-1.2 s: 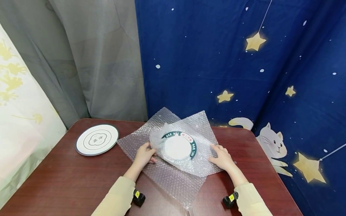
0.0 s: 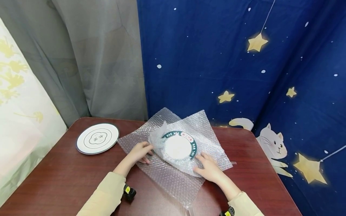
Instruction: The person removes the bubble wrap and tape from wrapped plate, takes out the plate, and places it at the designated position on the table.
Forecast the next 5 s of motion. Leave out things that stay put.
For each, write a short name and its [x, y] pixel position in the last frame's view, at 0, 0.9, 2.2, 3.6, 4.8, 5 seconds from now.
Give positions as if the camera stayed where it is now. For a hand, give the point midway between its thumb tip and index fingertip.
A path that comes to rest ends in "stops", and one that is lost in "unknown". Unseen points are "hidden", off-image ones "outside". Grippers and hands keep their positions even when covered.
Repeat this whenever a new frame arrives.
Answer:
clear bubble wrap sheet: [184, 148] [184, 149] [182, 150] [178, 153] stops
left hand: [150, 147] [149, 134] [142, 138] [135, 147] [137, 151] [137, 151]
right hand: [192, 163] [192, 166] [190, 170] [189, 170] [199, 163] [198, 163]

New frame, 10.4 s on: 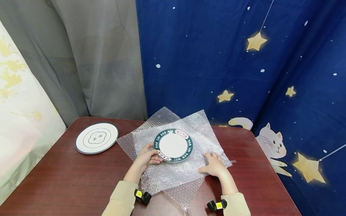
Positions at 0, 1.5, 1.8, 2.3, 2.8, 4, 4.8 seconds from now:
green-rimmed plate with lettering: [173, 145] [163, 139] [161, 137] [155, 134] [151, 133] [137, 129] [129, 127]
left hand: [154, 149] [143, 144] [140, 143] [135, 141] [131, 140] [118, 139] [110, 137]

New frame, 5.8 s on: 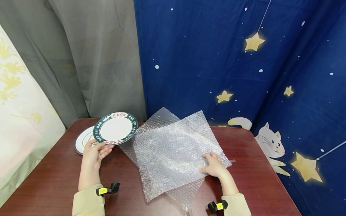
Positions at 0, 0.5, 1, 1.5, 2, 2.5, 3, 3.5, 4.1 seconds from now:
green-rimmed plate with lettering: [116, 128] [111, 129] [105, 130] [101, 132] [98, 134] [98, 135] stops
left hand: [98, 140] [93, 141] [89, 143] [87, 145] [83, 148] stops

